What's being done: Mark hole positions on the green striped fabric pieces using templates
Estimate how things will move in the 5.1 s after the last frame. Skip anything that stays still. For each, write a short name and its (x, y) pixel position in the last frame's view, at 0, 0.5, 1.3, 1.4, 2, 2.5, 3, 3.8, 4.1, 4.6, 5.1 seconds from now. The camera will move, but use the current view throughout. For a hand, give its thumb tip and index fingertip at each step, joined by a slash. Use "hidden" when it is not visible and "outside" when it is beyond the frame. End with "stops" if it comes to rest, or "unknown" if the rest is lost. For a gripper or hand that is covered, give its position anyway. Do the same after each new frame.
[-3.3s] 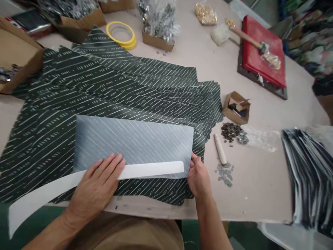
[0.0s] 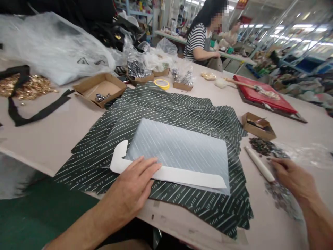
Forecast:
green striped fabric piece with grey backing: (180, 151) (177, 153) (175, 158) (177, 158) (166, 170) (189, 212) (172, 231) (167, 249) outside outside outside
long white template strip: (156, 172) (153, 171) (155, 176) (155, 176) (143, 139) (169, 150) (209, 167) (210, 173) (209, 173) (215, 182) (235, 177)
left hand: (150, 177)/(163, 166) (143, 175)/(156, 168) (144, 178)/(152, 173) (143, 177)/(152, 173) (147, 163)/(154, 167) (161, 189)/(156, 185) (167, 205)/(159, 210) (166, 211)/(164, 220) (166, 211)/(167, 223) (170, 215)/(171, 224) (176, 212)/(173, 217)
right hand: (272, 158)/(274, 165) (220, 176)/(221, 170) (174, 196)/(170, 196) (176, 197)/(171, 196) (178, 174)/(175, 174) (226, 163)/(216, 156) (188, 208)/(183, 212) (184, 215)/(177, 220) (185, 216)/(178, 224) (194, 226)/(186, 220) (198, 216)/(196, 214)

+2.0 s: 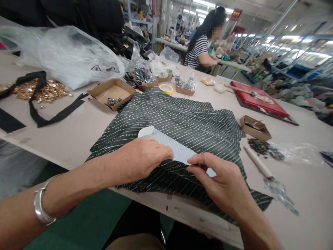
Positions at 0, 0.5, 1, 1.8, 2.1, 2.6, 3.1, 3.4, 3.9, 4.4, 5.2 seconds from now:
green striped fabric piece with grey backing: (180, 163) (205, 192) (193, 207) (190, 221) (191, 224) (195, 228) (197, 224) (195, 224) (197, 218) (196, 217) (201, 210)
long white template strip: (159, 138) (183, 146) (219, 157) (220, 162) (218, 162) (224, 169) (239, 164) (236, 166) (243, 168) (204, 183) (237, 160)
left hand: (163, 158)/(168, 162) (182, 175)/(176, 173) (188, 188)/(180, 192) (185, 194)/(184, 201) (185, 195)/(187, 203) (188, 197)/(189, 204) (193, 195)/(190, 199) (189, 192)/(190, 196) (192, 190)/(189, 198) (190, 185)/(187, 195) (189, 185)/(187, 188)
right hand: (190, 166)/(188, 166) (233, 151)/(225, 147) (203, 190)/(200, 193) (200, 195)/(196, 199) (202, 196)/(197, 202) (210, 203)/(204, 197) (212, 195)/(211, 193) (209, 194)/(209, 190) (209, 191)/(209, 193) (210, 184)/(203, 194) (217, 178)/(226, 167)

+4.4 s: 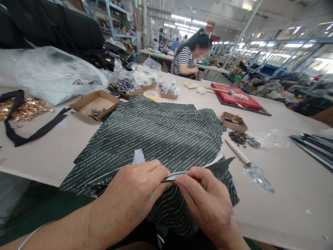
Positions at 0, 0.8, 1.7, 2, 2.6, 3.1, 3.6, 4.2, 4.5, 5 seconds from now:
green striped fabric piece with grey backing: (172, 205) (176, 197) (177, 198) (176, 198) (178, 199) (177, 202) (175, 208) (176, 212) (175, 213) (174, 218)
long white template strip: (180, 174) (204, 149) (191, 169) (186, 168) (188, 171) (179, 165) (180, 172) (176, 178) (178, 181) (181, 188)
left hand: (167, 178)/(165, 187) (164, 176)/(165, 181) (161, 174)/(162, 177) (160, 174)/(162, 177) (161, 173)/(164, 176) (167, 175)/(169, 179) (166, 182)/(174, 176) (163, 194)/(172, 196) (165, 192)/(175, 197) (174, 187)/(175, 189)
right hand: (183, 174)/(180, 184) (192, 168)/(197, 157) (199, 176)/(196, 178) (200, 178)/(195, 182) (190, 176)/(194, 181) (189, 179)/(184, 168) (180, 184)/(176, 186) (188, 191)/(179, 194) (187, 195)/(181, 198) (188, 196)/(181, 201)

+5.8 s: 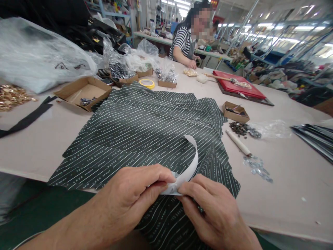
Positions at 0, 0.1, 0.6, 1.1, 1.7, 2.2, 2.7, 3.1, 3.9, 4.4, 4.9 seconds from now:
green striped fabric piece with grey backing: (169, 219) (169, 219) (169, 218) (170, 218) (176, 206) (173, 210) (161, 228) (161, 227) (172, 221) (166, 238) (169, 225)
long white template strip: (177, 183) (177, 183) (177, 183) (176, 184) (177, 180) (179, 186) (176, 178) (174, 176) (169, 172) (162, 188) (165, 178)
left hand: (164, 184)/(176, 192) (164, 184)/(178, 191) (163, 184)/(178, 189) (167, 188)/(182, 192) (166, 190)/(187, 177) (165, 190)/(174, 193) (169, 188)/(165, 193) (165, 186)/(159, 191) (116, 179)/(138, 153) (113, 204)/(107, 207) (105, 193)/(95, 192)
right hand: (186, 193)/(178, 199) (185, 193)/(177, 198) (185, 192)/(176, 196) (184, 192)/(177, 197) (184, 182)/(181, 171) (183, 188)/(176, 194) (177, 184)/(184, 200) (177, 185)/(183, 195) (205, 192)/(213, 199) (202, 193)/(216, 203) (206, 188)/(222, 199)

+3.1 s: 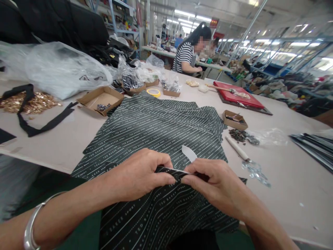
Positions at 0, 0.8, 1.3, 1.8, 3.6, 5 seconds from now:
green striped fabric piece with grey backing: (169, 208) (180, 199) (176, 208) (177, 202) (209, 200) (198, 197)
long white template strip: (180, 170) (177, 164) (172, 174) (174, 168) (202, 161) (197, 165)
left hand: (173, 178)/(167, 181) (135, 168)/(153, 148) (139, 181)/(133, 185) (130, 176)/(122, 176) unknown
right hand: (182, 177)/(187, 186) (204, 178)/(211, 186) (202, 178)/(213, 189) (205, 176)/(218, 187) (211, 166)/(215, 175) (218, 174)/(219, 181)

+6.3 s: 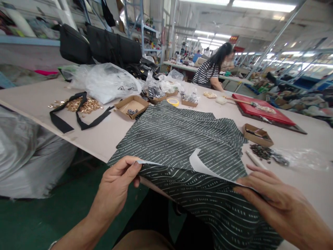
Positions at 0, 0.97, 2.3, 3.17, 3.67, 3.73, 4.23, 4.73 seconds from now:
green striped fabric piece with grey backing: (208, 197) (225, 213) (217, 207) (211, 209) (204, 208) (204, 210) (217, 213) (215, 208)
long white template strip: (213, 174) (213, 174) (220, 181) (214, 188) (219, 198) (220, 200) (216, 197) (214, 193)
right hand: (239, 189)/(237, 190) (230, 181)/(228, 186) (244, 192)/(240, 190) (237, 198)/(235, 196) unknown

